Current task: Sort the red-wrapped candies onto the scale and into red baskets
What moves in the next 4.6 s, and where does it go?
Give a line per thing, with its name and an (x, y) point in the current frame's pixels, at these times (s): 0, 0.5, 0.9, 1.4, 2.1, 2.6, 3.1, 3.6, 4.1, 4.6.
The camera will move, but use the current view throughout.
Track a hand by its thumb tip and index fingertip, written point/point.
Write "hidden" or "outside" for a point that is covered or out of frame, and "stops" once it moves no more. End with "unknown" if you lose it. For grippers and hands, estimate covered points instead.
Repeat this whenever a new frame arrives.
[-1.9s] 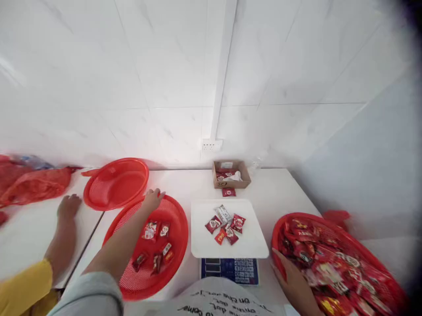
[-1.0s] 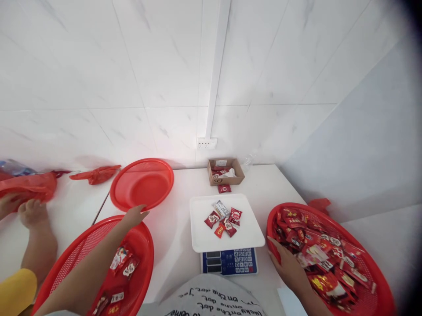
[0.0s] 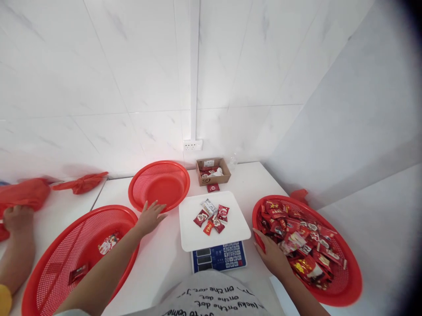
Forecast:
red candy with white logo: (200, 218) (200, 218) (203, 216) (191, 208) (173, 196) stops
silver and gold candy: (208, 207) (208, 207) (208, 207) (208, 207) (205, 201) (182, 206) (174, 191) stops
small orange-red candy: (208, 226) (208, 226) (208, 226) (208, 226) (208, 226) (208, 226) (209, 227) (190, 210) (157, 187) (157, 187)
left hand: (163, 211)/(164, 203) (163, 214)/(164, 207) (204, 222)/(208, 217) (181, 195)/(184, 188) (208, 206)/(209, 204) (183, 201)/(185, 205) (211, 223)/(210, 217) (194, 211)/(195, 207) (214, 223)/(215, 208) (228, 230)/(226, 217)

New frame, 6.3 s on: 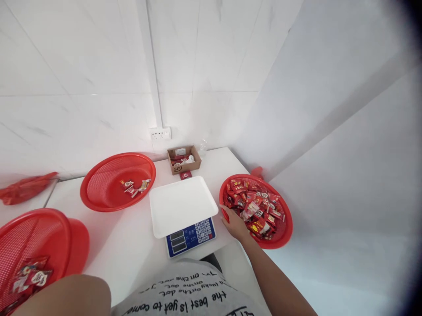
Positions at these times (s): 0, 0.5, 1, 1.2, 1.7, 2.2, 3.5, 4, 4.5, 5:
right hand: (223, 217)/(221, 206) (223, 217)/(221, 205) (227, 209)/(230, 201) (225, 208)/(228, 198) (227, 210)/(225, 205) (230, 214)/(227, 214) (201, 210)/(199, 202) (237, 222)/(233, 212) (231, 220)/(229, 210) (226, 209)/(224, 208)

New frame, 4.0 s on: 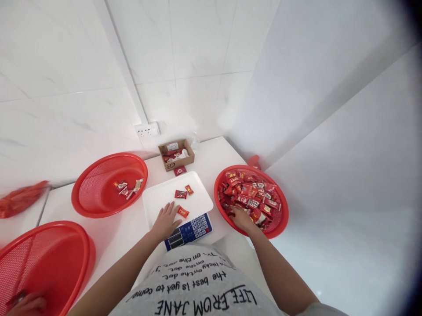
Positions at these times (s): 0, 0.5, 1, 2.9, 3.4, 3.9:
long pink candy packet: hidden hidden hidden hidden (188, 214) (178, 208)
left hand: (180, 219)/(179, 206) (178, 229)/(178, 217) (178, 231)/(177, 219) (178, 239)/(177, 226) (188, 242)/(191, 222) (182, 226)/(183, 211)
right hand: (232, 215)/(228, 205) (226, 213)/(224, 203) (220, 203)/(219, 202) unknown

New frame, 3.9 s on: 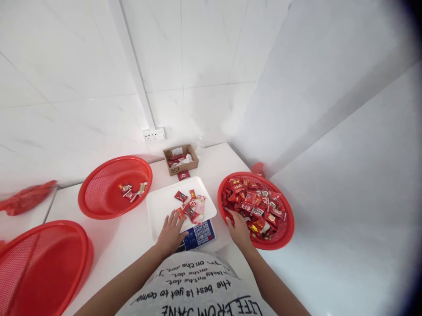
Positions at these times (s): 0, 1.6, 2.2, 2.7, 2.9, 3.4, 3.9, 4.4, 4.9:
dark red candy: (181, 197) (181, 197) (181, 197) (181, 197) (181, 197) (169, 196) hidden hidden hidden
flat orange-red candy: (181, 212) (169, 219) (170, 221) (169, 220) (170, 218) hidden hidden (161, 208) (156, 208)
long pink candy packet: (198, 209) (198, 209) (198, 209) (198, 209) (198, 209) (187, 212) (184, 214) (185, 214) (177, 221)
small pink and white candy: hidden hidden (224, 204) (169, 224) stops
left hand: (185, 231)/(186, 216) (173, 231)/(173, 218) (174, 233)/(174, 220) (175, 233)/(175, 220) (171, 227)/(177, 223) (191, 210)/(183, 195) (186, 220)/(187, 203) (190, 218)/(190, 205) (183, 215)/(182, 200)

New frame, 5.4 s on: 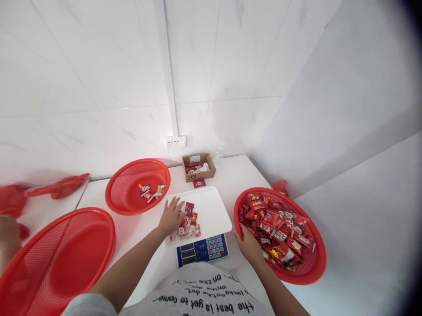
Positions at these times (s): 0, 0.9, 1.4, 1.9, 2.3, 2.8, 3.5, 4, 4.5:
red plastic basket: (58, 264) (58, 264) (40, 257) (75, 207) (133, 188) (142, 186) stops
red plastic basket: (138, 186) (133, 198) (128, 204) (73, 267) stops
small red candy: (171, 223) (171, 223) (171, 223) (171, 223) (171, 223) (171, 223) (172, 212) (172, 204) (139, 186)
left hand: (185, 212)/(184, 202) (114, 218)/(94, 216) (98, 214)/(85, 202) (91, 226)/(102, 215) (119, 217)/(127, 207) (153, 209)/(154, 203) (191, 235)/(191, 217) (176, 200)/(175, 202) unknown

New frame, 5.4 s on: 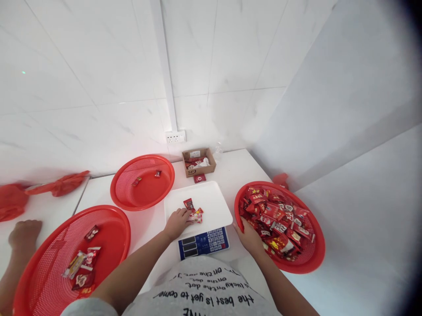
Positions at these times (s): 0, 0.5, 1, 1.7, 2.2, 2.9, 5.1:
red candy with white lettering: (191, 215) (175, 197) (163, 179) stops
long pink candy packet: (194, 218) (175, 193) (140, 199) stops
left hand: (193, 221)/(193, 213) (179, 198)/(178, 202) (169, 193)/(162, 185) (188, 213)/(195, 208) unknown
right hand: (236, 224)/(240, 217) (236, 224)/(240, 217) (236, 223)/(240, 217) (236, 224)/(240, 217) (238, 222)/(239, 215) (239, 210)/(242, 200) (229, 213)/(225, 211)

